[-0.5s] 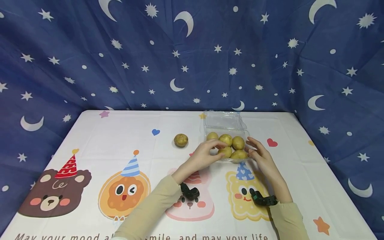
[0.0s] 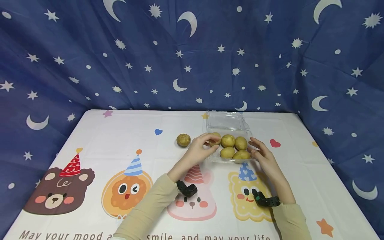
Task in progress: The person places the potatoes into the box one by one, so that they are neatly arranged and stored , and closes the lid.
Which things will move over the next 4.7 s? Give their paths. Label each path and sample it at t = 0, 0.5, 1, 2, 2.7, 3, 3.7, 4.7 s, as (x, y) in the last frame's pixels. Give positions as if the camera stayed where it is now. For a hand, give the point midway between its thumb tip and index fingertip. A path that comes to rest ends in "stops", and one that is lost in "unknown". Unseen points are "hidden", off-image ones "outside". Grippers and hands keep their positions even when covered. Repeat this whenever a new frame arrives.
left hand: (219, 143) (210, 135) (199, 127) (186, 127) (186, 133) (187, 136) (187, 140) (187, 139)

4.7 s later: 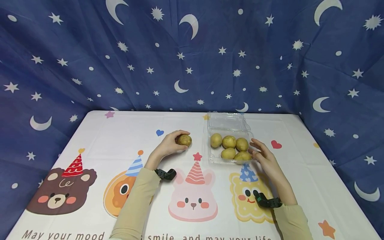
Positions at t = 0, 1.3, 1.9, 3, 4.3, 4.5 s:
brownish spotted potato: (185, 141) (185, 140) (187, 139) (198, 139) (218, 143) (219, 145)
left hand: (188, 140) (188, 140) (190, 139) (200, 139) (222, 144) (223, 146)

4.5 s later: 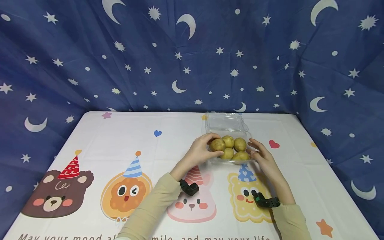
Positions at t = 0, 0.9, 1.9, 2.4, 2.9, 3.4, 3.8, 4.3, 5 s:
left hand: (221, 146) (221, 148) (218, 147) (214, 142) (209, 135) (203, 129) (202, 125) (203, 123) (205, 121)
right hand: (250, 145) (250, 145) (249, 145) (249, 144) (252, 140) (254, 133) (252, 125) (246, 126) (245, 125)

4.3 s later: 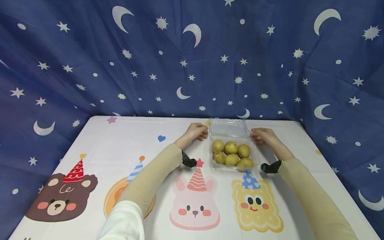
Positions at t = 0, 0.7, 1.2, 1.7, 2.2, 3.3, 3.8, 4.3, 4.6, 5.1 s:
clear plastic box with hinged lid: (232, 145) (231, 143) (232, 139) (233, 136) (235, 139) (235, 151) stops
left hand: (207, 129) (209, 127) (210, 124) (211, 122) (213, 122) (211, 137) (209, 147) (211, 155) (212, 158) (212, 160)
right hand: (250, 132) (249, 131) (251, 128) (255, 124) (258, 126) (263, 143) (261, 151) (260, 156) (258, 165) (257, 168)

